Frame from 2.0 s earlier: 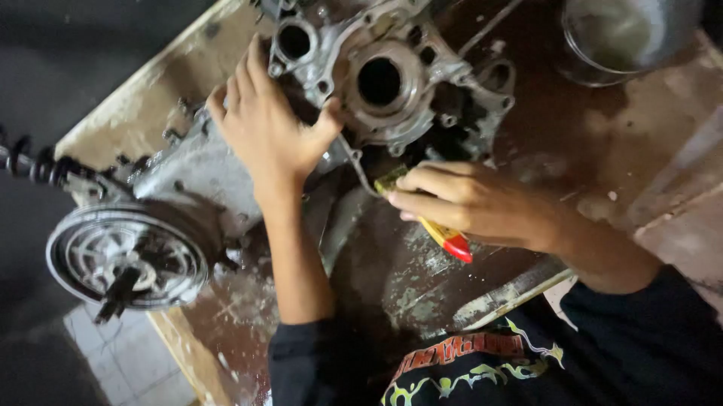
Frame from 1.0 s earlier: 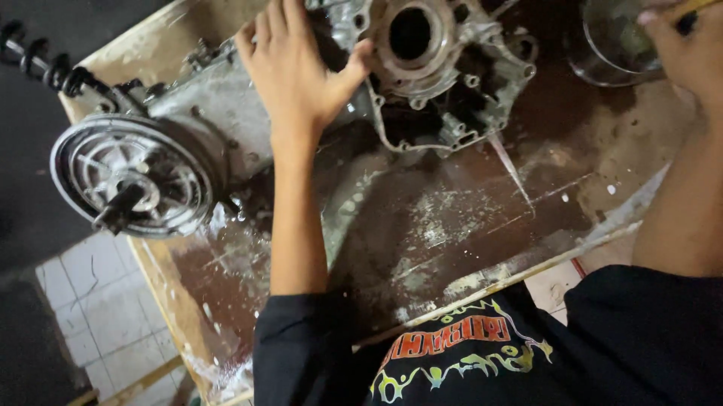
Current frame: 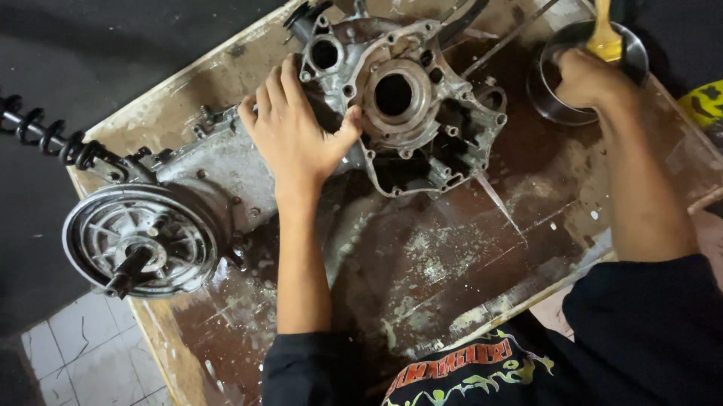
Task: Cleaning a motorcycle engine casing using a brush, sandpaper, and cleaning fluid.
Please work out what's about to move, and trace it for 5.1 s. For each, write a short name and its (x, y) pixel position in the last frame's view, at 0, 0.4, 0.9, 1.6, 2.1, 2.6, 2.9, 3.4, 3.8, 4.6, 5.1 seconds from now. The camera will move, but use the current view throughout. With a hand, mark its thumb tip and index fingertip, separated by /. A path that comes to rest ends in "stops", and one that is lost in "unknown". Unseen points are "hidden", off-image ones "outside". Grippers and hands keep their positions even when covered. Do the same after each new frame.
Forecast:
folded reddish-brown sandpaper: hidden hidden (575, 81) (615, 38) (439, 54) (453, 61) (448, 63) (461, 58) (487, 79) (498, 50) (450, 97)
right hand: (576, 88)/(559, 60) (561, 72)/(561, 68) (572, 98)/(566, 81) (598, 53)/(609, 51) (469, 57)/(437, 61) (482, 62)/(449, 67) (467, 76)/(437, 76) (490, 69)/(464, 56) (477, 95)/(474, 71) (480, 46)/(490, 42) (457, 96)/(450, 85)

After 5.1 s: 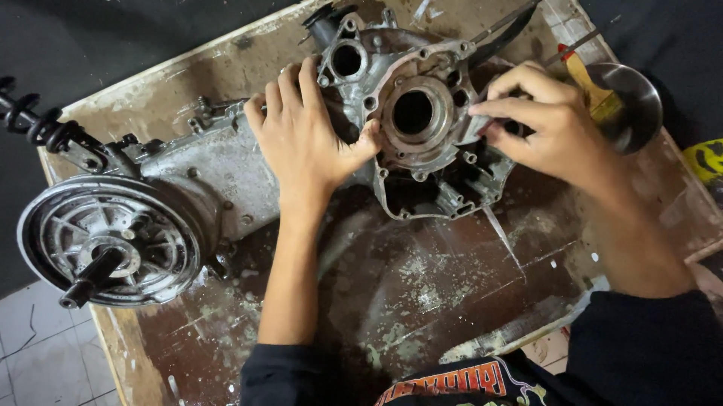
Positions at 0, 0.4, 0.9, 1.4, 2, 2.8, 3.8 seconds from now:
folded reddish-brown sandpaper: (477, 124) (476, 123) (484, 112) (471, 95) (484, 98) (478, 110) (462, 155)
right hand: (483, 123)/(479, 112) (489, 124)/(480, 120) (477, 106)/(474, 95) (484, 110)/(474, 90) (505, 117)/(486, 102) (501, 120)/(481, 113) (494, 149)/(471, 147)

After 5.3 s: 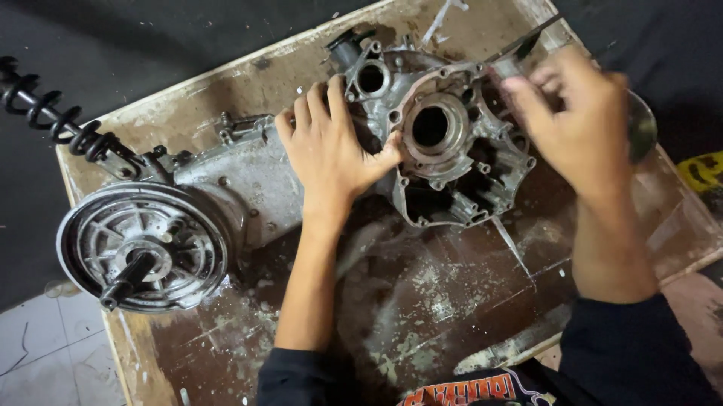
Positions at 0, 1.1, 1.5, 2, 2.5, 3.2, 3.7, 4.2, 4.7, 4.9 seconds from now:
folded reddish-brown sandpaper: (506, 74) (479, 69) (482, 68) (480, 71) (449, 87) (476, 68) (467, 70) (457, 72) (448, 75) hidden
left hand: (402, 131)/(329, 78) (406, 134)/(333, 77) (407, 133)/(334, 79) (408, 135)/(334, 78) (408, 134)/(334, 77) (407, 132)/(333, 76) (408, 197)/(339, 76) (406, 206)/(338, 78) (390, 204)/(341, 78) (382, 199)/(339, 81)
right hand: (517, 79)/(531, 88) (488, 53)/(508, 100) (489, 58)/(505, 115) (488, 58)/(497, 119) (465, 78)/(477, 124) (481, 81)/(476, 48) (460, 109)/(442, 62) (488, 92)/(478, 41) (484, 77)/(461, 57) (395, 141)/(381, 138)

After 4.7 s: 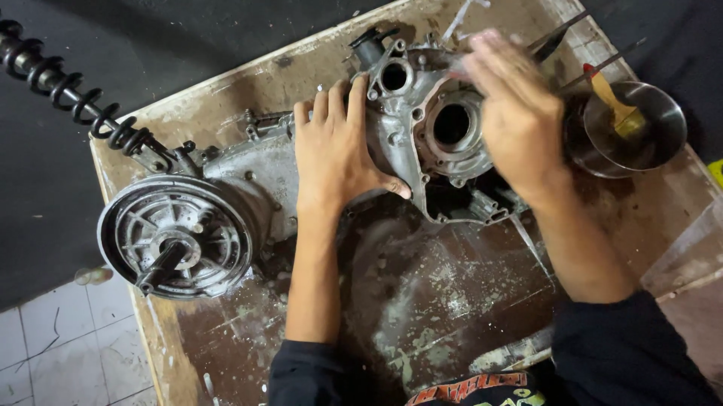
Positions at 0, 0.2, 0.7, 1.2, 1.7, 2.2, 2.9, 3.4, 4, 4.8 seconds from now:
folded reddish-brown sandpaper: (462, 68) hidden hidden hidden hidden hidden (518, 99) (655, 133) (598, 138) (642, 129)
left hand: (402, 198)/(354, 72) (395, 194)/(353, 75) (398, 195)/(354, 74) (362, 107)/(337, 79) (366, 108)/(341, 79) (366, 107)/(339, 77) (367, 107)/(340, 78) (374, 104)/(350, 76) stops
right hand: (499, 70)/(476, 49) (408, 135)/(393, 132) (431, 129)/(410, 129) (430, 133)/(406, 131) (453, 93)/(423, 84) (460, 107)/(425, 92) (544, 110)/(534, 106) (652, 131)/(659, 127) (605, 156)/(593, 129) (644, 112)/(657, 112)

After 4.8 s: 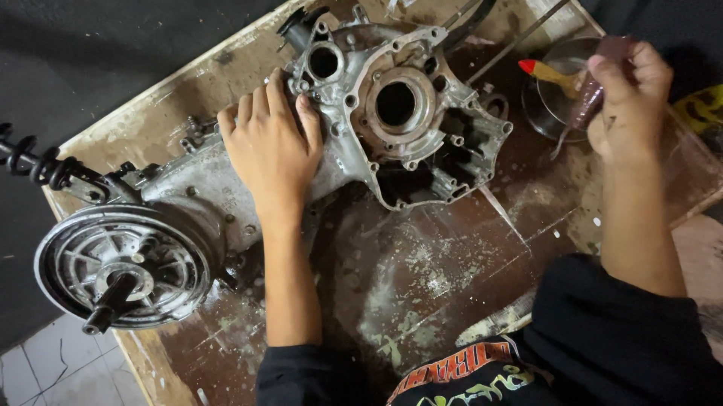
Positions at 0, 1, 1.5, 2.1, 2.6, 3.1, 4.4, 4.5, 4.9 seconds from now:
folded reddish-brown sandpaper: (596, 81) (497, 131) (486, 133) (493, 155) (481, 166) (480, 166) (618, 101) (611, 99) (577, 115)
right hand: (597, 62)/(610, 61) (540, 151)/(494, 132) (519, 168)/(494, 141) (522, 179)/(498, 146) (498, 192)/(506, 189) (517, 183)/(481, 162) (616, 110)/(614, 95) (613, 111)/(616, 97) (571, 115)/(566, 103)

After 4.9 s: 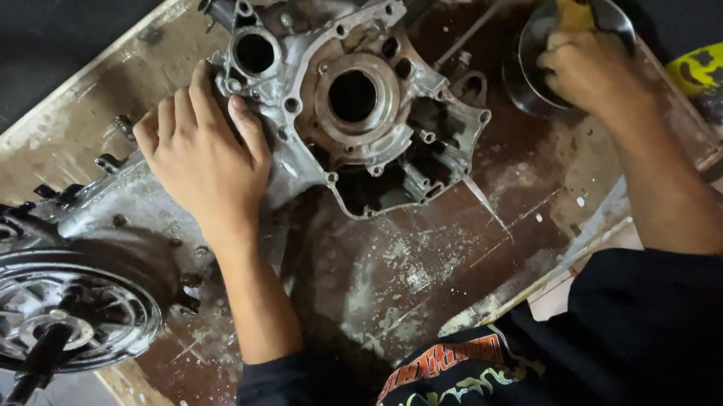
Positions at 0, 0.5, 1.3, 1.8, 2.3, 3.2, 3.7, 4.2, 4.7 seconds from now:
folded reddish-brown sandpaper: (558, 87) (493, 131) (441, 165) (448, 158) (434, 160) (542, 105) (606, 73) (438, 156) (447, 170)
left hand: (225, 106)/(197, 73) (227, 108)/(198, 77) (230, 108)/(194, 77) (231, 107)/(194, 72) (234, 104)/(196, 70) (235, 93)/(202, 64) stops
right hand: (554, 75)/(549, 61) (515, 163)/(504, 152) (480, 182)/(448, 178) (472, 198)/(443, 190) (462, 193)/(435, 188) (561, 96)/(537, 85) (588, 86)/(581, 65) (480, 176)/(436, 166) (482, 184)/(429, 185)

